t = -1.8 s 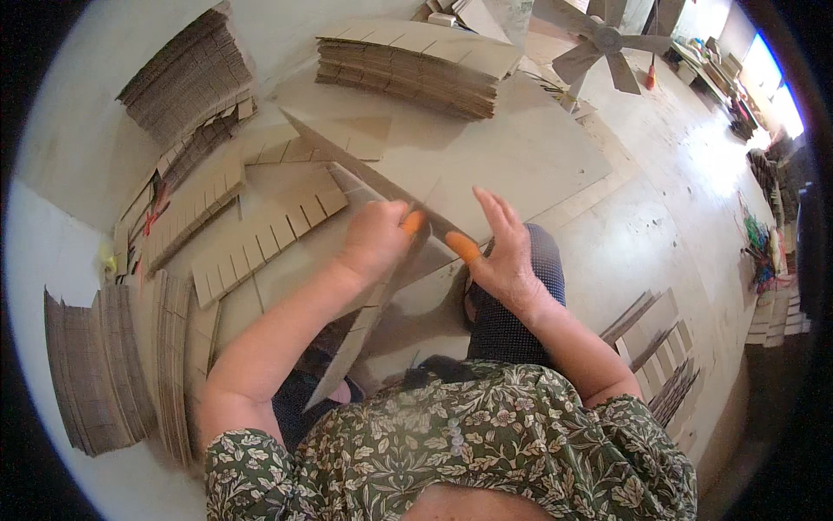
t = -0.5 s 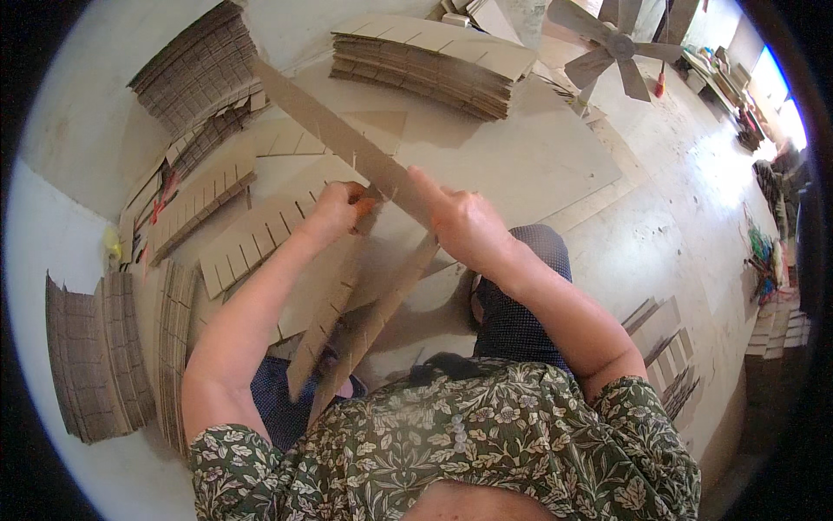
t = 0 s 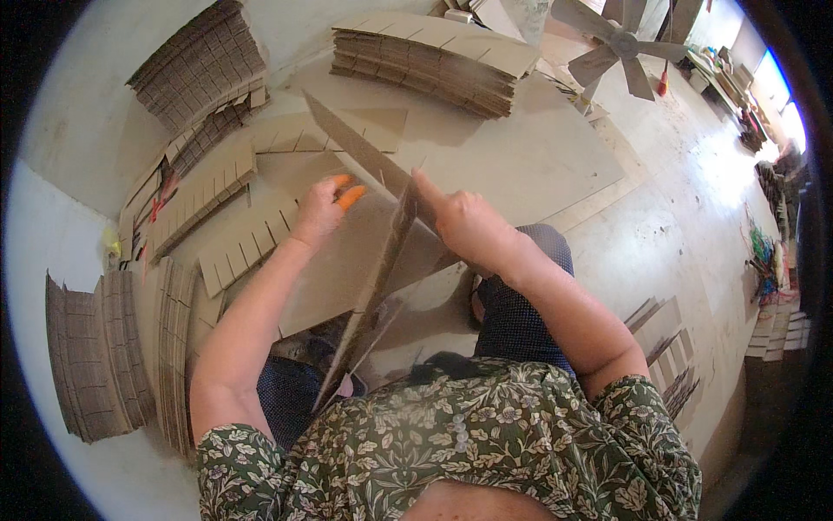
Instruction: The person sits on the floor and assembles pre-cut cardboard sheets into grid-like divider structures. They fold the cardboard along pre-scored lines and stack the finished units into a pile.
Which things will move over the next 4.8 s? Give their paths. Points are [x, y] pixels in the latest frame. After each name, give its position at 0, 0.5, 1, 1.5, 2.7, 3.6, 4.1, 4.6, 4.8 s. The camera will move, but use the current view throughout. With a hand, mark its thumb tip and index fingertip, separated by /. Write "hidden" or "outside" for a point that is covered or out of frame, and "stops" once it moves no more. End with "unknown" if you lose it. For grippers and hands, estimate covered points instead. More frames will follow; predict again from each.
cardboard divider grid: [391, 234] [400, 242] [398, 245] [395, 239] [403, 246] [394, 235] [404, 226] [400, 224] [409, 228]
short slotted cardboard strip: [374, 287] [382, 281] [386, 279] [395, 264] hidden hidden hidden hidden hidden
short slotted cardboard strip: [254, 237] [265, 236] [332, 278] [365, 258] [370, 257] [373, 244] hidden hidden hidden
short slotted cardboard strip: hidden hidden [246, 247] [246, 247] [290, 201] [321, 236] [338, 220] stops
short slotted cardboard strip: hidden hidden hidden hidden hidden [239, 245] [252, 223] [255, 221] [262, 214]
left hand: [360, 195]/[352, 183] [319, 187]/[314, 189] [361, 173]/[353, 178] [361, 163]/[355, 164] [314, 153]/[310, 164] [336, 141]/[336, 149] [308, 189]/[296, 180] [306, 190]/[301, 185] [293, 175]/[293, 179]
right hand: [446, 220]/[425, 175] [449, 218]/[440, 194] [454, 226]/[441, 193] [464, 210]/[455, 192] [477, 217]/[479, 210] [474, 206]/[472, 197] [481, 192]/[477, 178] [422, 150]/[413, 126] [431, 149]/[421, 134]

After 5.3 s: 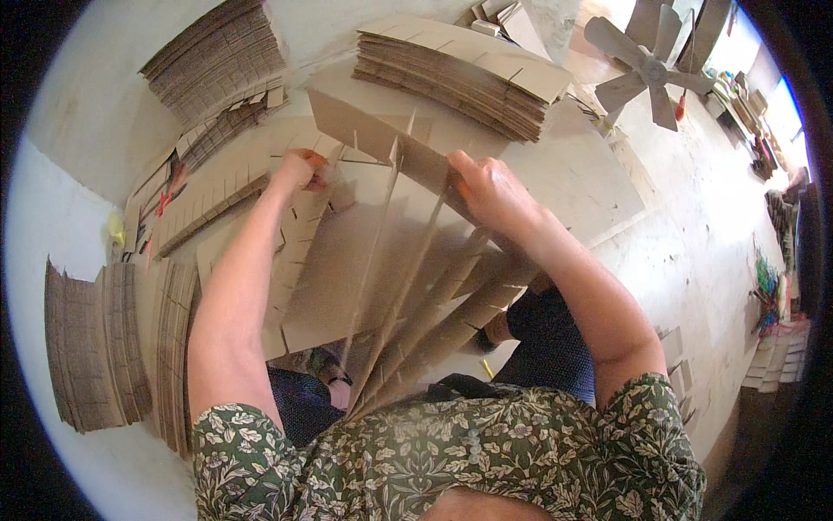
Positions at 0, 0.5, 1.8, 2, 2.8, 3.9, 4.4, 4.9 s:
cardboard divider grid: [429, 254] [424, 256] [401, 255] [410, 236] [440, 219] [388, 198] [432, 202] [432, 202]
short slotted cardboard strip: [297, 241] [302, 231] [324, 265] [335, 238] hidden hidden hidden hidden
short slotted cardboard strip: hidden [243, 250] [243, 250] [243, 250] [247, 177] [218, 182] stops
long slotted cardboard strip: hidden hidden hidden hidden [199, 327] [199, 327] [188, 312] [207, 263]
left hand: [320, 157]/[323, 163] [316, 167]/[322, 170] [334, 169]/[336, 167] [311, 208]/[292, 185] [232, 158]/[229, 142] [185, 306]/[167, 306] [184, 313]/[181, 313] [211, 311]/[204, 293]
right hand: [461, 183]/[457, 169] [455, 183]/[450, 170] [441, 187]/[435, 182] [441, 171]/[431, 166] [464, 155]/[457, 151] [475, 200]/[464, 174] [451, 265]/[442, 249] [426, 274]/[404, 270]

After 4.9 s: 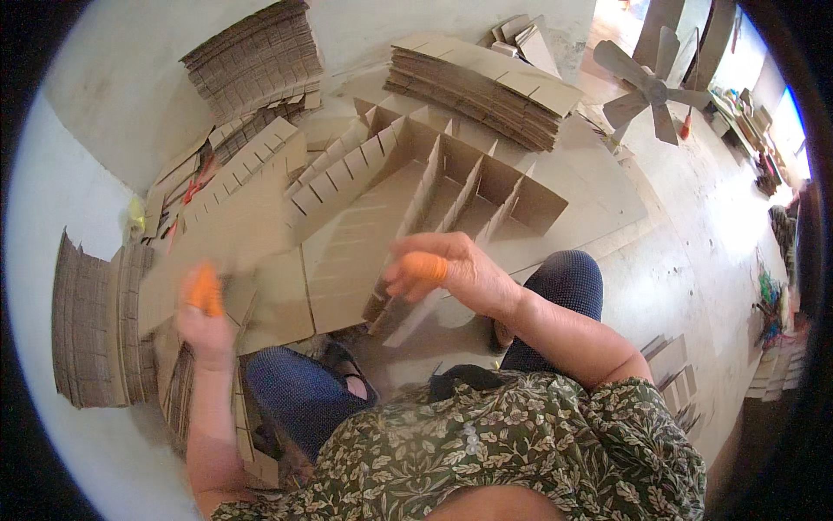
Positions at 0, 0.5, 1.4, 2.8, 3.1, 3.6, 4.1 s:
cardboard divider grid: [423, 189] [423, 189] [415, 224] [394, 255] [394, 250] stops
long slotted cardboard strip: [215, 247] [460, 89] [442, 137] [432, 169] [437, 165] [440, 169] [444, 191]
left hand: [210, 284]/[206, 266] [306, 197]/[285, 173] [376, 243]/[370, 224] [327, 204]/[319, 197] [332, 183]/[329, 180] [314, 142]/[299, 109] [326, 157]/[327, 132]
right hand: [406, 257]/[389, 257] [583, 167]/[577, 152] [546, 180]/[544, 174] [549, 211]/[548, 207] [551, 210]/[548, 202] [563, 197]/[560, 191] [556, 205]/[550, 203]

